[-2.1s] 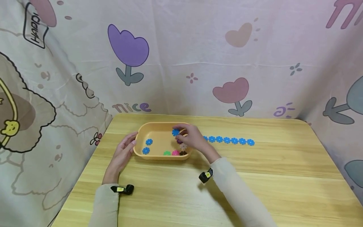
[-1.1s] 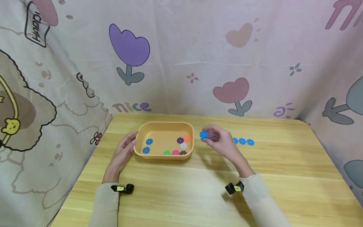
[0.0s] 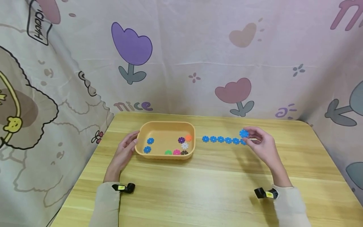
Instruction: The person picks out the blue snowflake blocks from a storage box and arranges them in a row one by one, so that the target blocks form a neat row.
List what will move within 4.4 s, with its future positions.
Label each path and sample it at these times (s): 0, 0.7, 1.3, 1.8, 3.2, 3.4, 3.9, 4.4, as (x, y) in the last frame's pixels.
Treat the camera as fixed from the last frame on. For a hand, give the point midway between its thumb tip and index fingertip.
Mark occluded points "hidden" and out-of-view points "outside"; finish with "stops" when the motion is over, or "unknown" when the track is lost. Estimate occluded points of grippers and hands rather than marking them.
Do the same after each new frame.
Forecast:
blue snowflake block: (244, 134) (262, 139) (261, 144) (261, 143) hidden (261, 144) stops
right hand: (242, 135) (261, 139) (260, 144) (260, 144) (238, 135) (226, 137) (193, 139) (167, 133)

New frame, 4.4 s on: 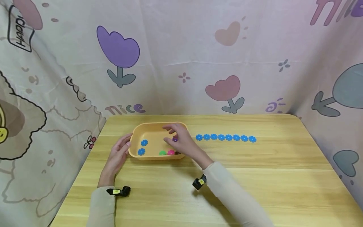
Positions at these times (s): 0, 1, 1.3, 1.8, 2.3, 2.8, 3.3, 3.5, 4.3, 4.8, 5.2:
blue snowflake block: (144, 143) (144, 143) (144, 143) (145, 142) (145, 135) (146, 131) (155, 129) (160, 129) (186, 132) (204, 132) (216, 133)
right hand: (159, 134) (138, 141) (138, 143) (140, 145) (139, 136) (139, 132) (149, 131) (154, 131) (181, 133) (201, 134) (214, 135)

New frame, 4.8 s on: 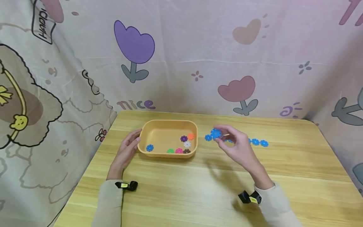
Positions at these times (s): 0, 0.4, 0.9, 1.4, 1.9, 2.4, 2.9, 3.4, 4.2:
blue snowflake block: (216, 133) (228, 134) (244, 130) (258, 129) (270, 135) (276, 141) (274, 144) stops
right hand: (212, 135) (225, 136) (241, 133) (257, 130) (270, 135) (274, 142) (272, 144) (272, 145) (271, 139)

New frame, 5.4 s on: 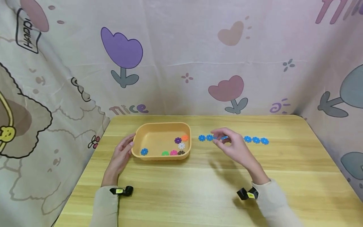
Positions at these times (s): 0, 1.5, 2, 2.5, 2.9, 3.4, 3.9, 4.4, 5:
blue snowflake block: (144, 151) (144, 151) (144, 151) (144, 152) (145, 149) (150, 142) (154, 135) (160, 134) (175, 136)
right hand: (210, 138) (143, 140) (140, 148) (139, 153) (141, 150) (144, 142) (147, 136) (154, 136) (170, 139)

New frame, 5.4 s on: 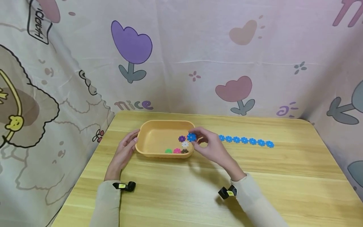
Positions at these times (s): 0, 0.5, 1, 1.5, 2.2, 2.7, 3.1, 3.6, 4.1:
blue snowflake block: (192, 137) (207, 138) (226, 137) (243, 132) (266, 132) (277, 138) (281, 143) stops
right hand: (186, 139) (203, 139) (222, 139) (241, 134) (264, 133) (275, 139) (279, 144) stops

